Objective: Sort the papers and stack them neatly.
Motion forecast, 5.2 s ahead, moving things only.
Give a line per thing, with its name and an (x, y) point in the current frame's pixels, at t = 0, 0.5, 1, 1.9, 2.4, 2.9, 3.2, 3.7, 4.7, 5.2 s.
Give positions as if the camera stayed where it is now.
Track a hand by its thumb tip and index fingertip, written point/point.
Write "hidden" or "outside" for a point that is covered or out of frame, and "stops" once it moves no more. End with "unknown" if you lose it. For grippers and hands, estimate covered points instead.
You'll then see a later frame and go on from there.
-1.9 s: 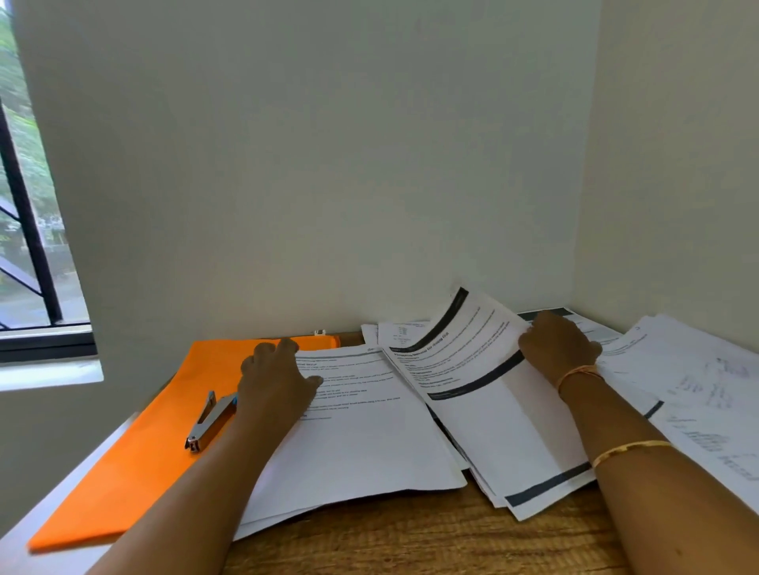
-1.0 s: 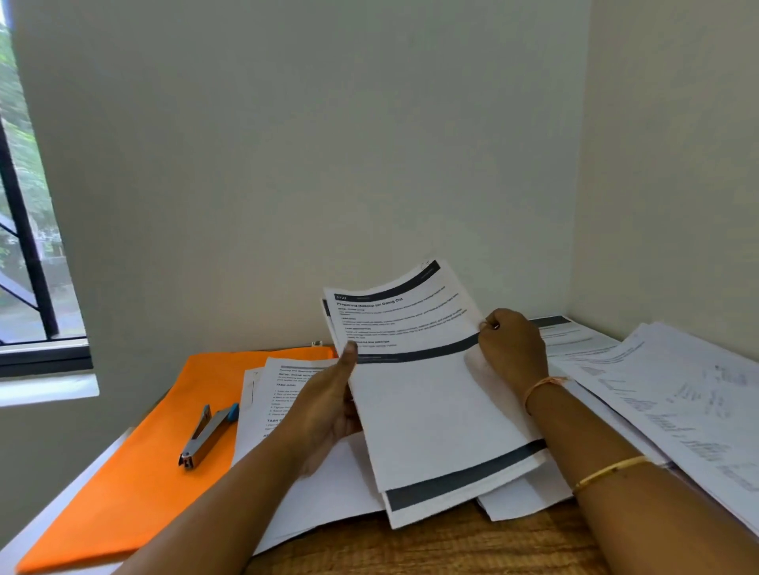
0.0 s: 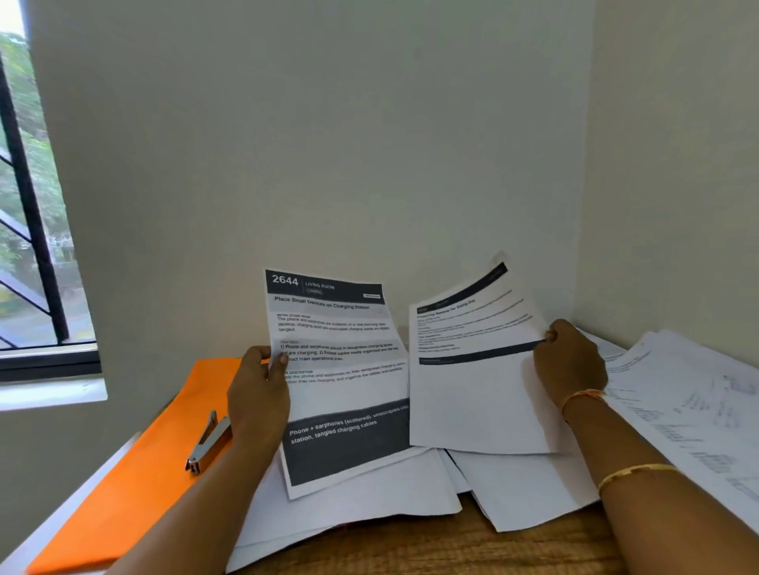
sheet with thin black bands: (484, 362) (499, 356) (470, 310) (508, 404) (506, 400) (501, 413) (498, 416) hidden hidden hidden
sheet numbered 2644 with wide black band: (342, 373) (312, 356) (381, 381) (482, 323) (483, 326) (466, 333) (479, 330) (449, 325) hidden hidden
plain printed text sheet: (350, 496) (350, 496) (350, 496) (350, 496) (348, 439) (337, 435) (310, 368) (331, 377) (451, 379) (484, 419)
papers with printed table on top: hidden hidden hidden hidden hidden hidden (366, 470) (366, 470) (366, 470) (349, 443)
left hand: (279, 351)/(279, 352) (254, 358)/(252, 363) (309, 353)/(305, 353) (319, 407)/(288, 379) (312, 419)/(271, 376) (265, 380)/(263, 391) (228, 360)/(229, 365) (248, 360)/(246, 361) (335, 372)/(324, 365) (340, 419)/(309, 389)
right hand: (558, 341)/(548, 345) (580, 343)/(569, 343) (515, 332)/(503, 341) (508, 346)/(508, 340) (507, 350)/(507, 344) (498, 354)/(498, 350) (513, 350)/(513, 340) (464, 347)/(459, 339) (515, 344)/(508, 345) (538, 382)/(539, 358)

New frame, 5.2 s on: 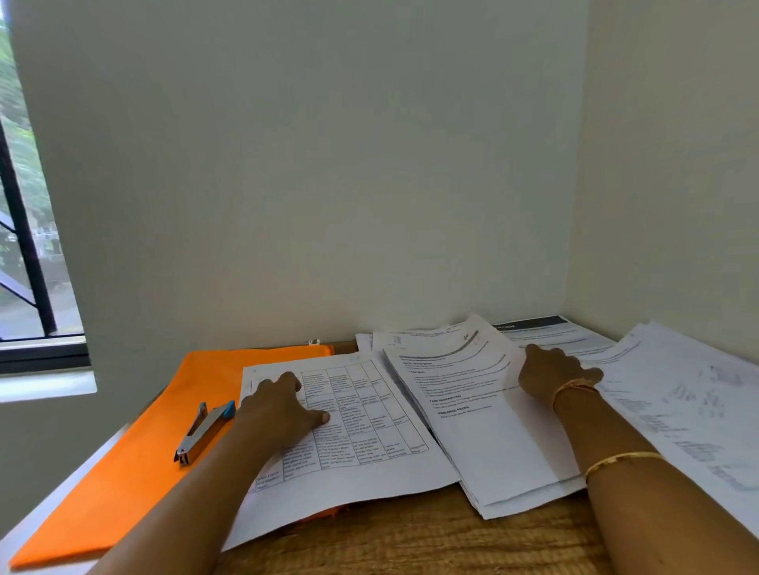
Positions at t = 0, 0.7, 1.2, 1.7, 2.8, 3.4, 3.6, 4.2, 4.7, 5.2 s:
papers with printed table on top: (338, 433) (321, 405) (333, 368) (457, 420) (465, 419) (452, 416) (445, 417) (452, 395) (452, 397) (427, 307)
left hand: (331, 410)/(300, 380) (255, 355)/(253, 337) (261, 353)/(255, 347) (378, 376)/(383, 365) (413, 416)/(395, 365) (404, 409)/(399, 368) (398, 411)/(395, 373) (391, 403)/(387, 367) (392, 384)/(388, 353) (360, 325)/(359, 290)
right hand: (528, 372)/(529, 350) (516, 375)/(527, 355) (504, 376)/(511, 356) (484, 355)/(500, 354) (500, 368)/(506, 349) (469, 359)/(460, 337) (462, 369)/(459, 310) (498, 329)/(495, 336) (491, 366)/(477, 352) (480, 301)/(471, 284)

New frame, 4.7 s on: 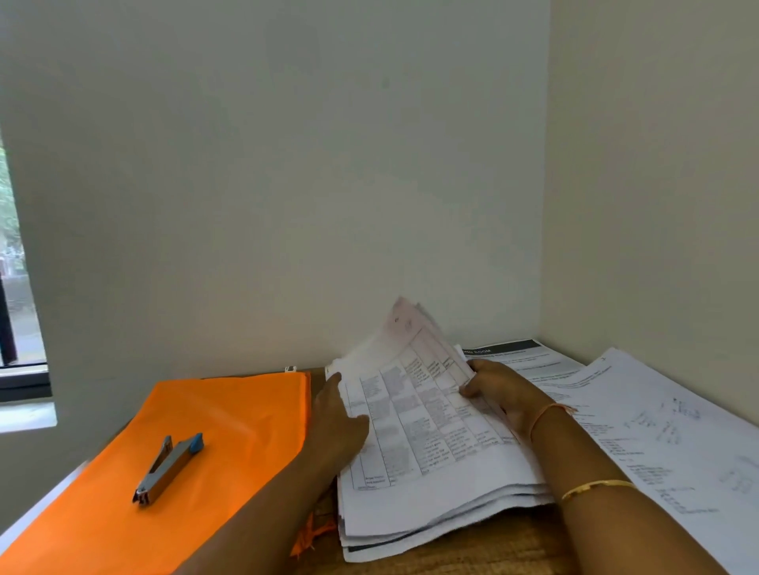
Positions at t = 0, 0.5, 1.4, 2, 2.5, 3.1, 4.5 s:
papers with printed table on top: (421, 427) (391, 341) (400, 338) (407, 340) (404, 339) (403, 375) (366, 437)
paper stack with handwritten notes: (658, 439) (658, 439) (658, 439) (658, 439) (658, 439) (658, 439) (509, 478)
left hand: (366, 412)/(362, 381) (333, 354)/(332, 319) (360, 355)/(354, 340) (360, 388)/(358, 365) (359, 393)/(358, 376) (341, 401)/(351, 404) (410, 396)/(427, 408)
right hand: (464, 392)/(452, 378) (451, 328)/(442, 312) (453, 319)/(452, 307) (446, 346)/(443, 340) (445, 352)/(444, 350) (483, 361)/(480, 371) (416, 406)/(425, 404)

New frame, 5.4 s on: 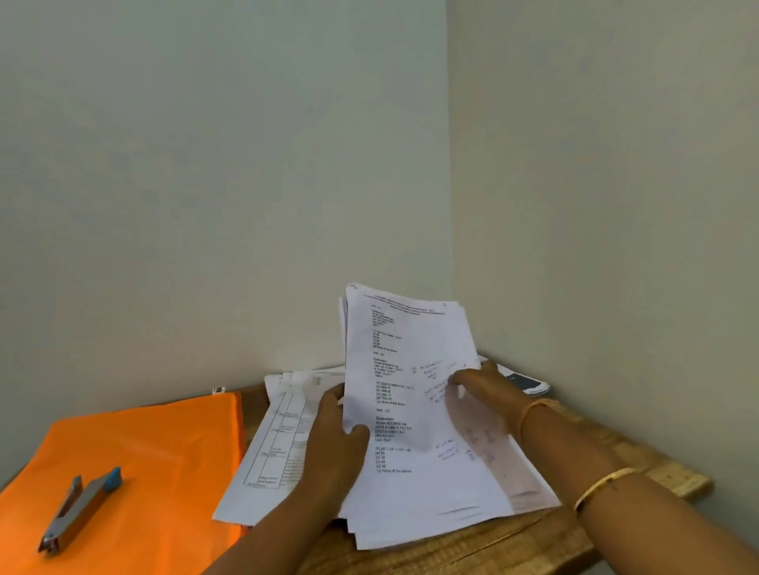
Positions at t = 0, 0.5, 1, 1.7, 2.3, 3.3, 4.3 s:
papers with printed table on top: (285, 451) (285, 451) (285, 451) (285, 451) (285, 451) (285, 451) (337, 455)
paper stack with handwritten notes: (421, 415) (504, 318) (526, 338) (519, 324) (518, 313) (486, 392) (519, 396)
left hand: (363, 424)/(355, 384) (424, 377)/(407, 339) (452, 381)/(433, 350) (441, 388)/(429, 354) (446, 397)/(437, 360) (399, 390)/(403, 388) (294, 435)/(264, 422)
right hand: (453, 380)/(472, 368) (528, 312)/(528, 299) (536, 323)/(540, 316) (548, 340)/(540, 335) (556, 347)/(553, 349) (533, 367)/(535, 362) (373, 429)/(382, 406)

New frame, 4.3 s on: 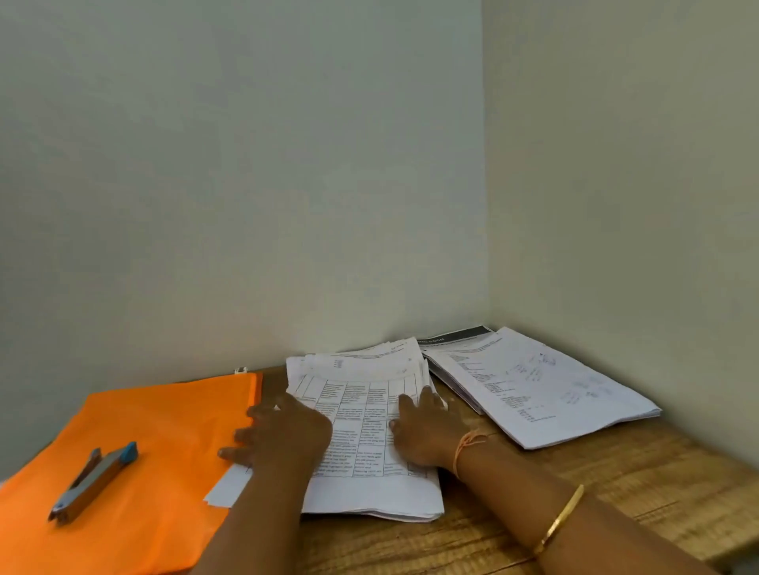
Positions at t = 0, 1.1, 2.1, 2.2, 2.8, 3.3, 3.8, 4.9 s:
papers with printed table on top: (356, 441) (380, 309) (367, 307) (364, 316) (368, 280) (375, 312) (536, 365) (561, 400)
paper stack with handwritten notes: (356, 362) (356, 362) (356, 362) (356, 362) (356, 362) (356, 362) (356, 362) (349, 413)
left hand: (306, 419)/(278, 404) (310, 335)/(320, 341) (304, 381)/(299, 348) (307, 390)/(304, 361) (312, 377)/(303, 359) (336, 391)/(335, 362) (334, 402)/(335, 387) (315, 427)/(302, 413)
right hand: (391, 416)/(403, 392) (450, 322)/(448, 309) (434, 343)/(424, 335) (432, 348)/(420, 339) (437, 340)/(425, 328) (455, 351)/(444, 338) (610, 360)/(627, 363) (405, 389)/(409, 384)

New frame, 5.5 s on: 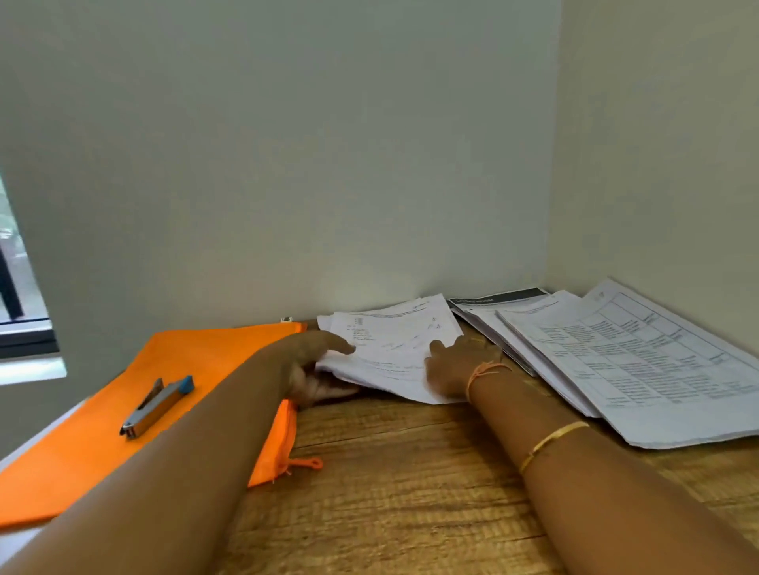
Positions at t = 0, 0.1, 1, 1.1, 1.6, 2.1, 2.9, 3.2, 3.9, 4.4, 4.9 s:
paper stack with handwritten notes: (391, 350) (388, 348) (374, 228) (371, 250) (384, 262) (388, 260) (384, 227) (375, 276) (385, 359) (381, 358) (383, 366)
left hand: (353, 357)/(356, 360) (342, 349)/(350, 346) (323, 284)/(313, 269) (330, 289)/(311, 270) (325, 296)/(320, 282) (337, 301)/(330, 295) (332, 295)/(328, 288) (337, 321)/(330, 303) (345, 347)/(332, 326) (350, 353)/(334, 327) (332, 371)/(328, 336)
right hand: (431, 356)/(438, 345) (426, 356)/(433, 345) (451, 262)/(451, 264) (449, 262)/(456, 259) (453, 275)/(453, 265) (455, 284)/(452, 281) (453, 281)/(448, 274) (453, 299)/(450, 287) (455, 334)/(464, 322) (440, 346)/(446, 326) (441, 338)/(450, 315)

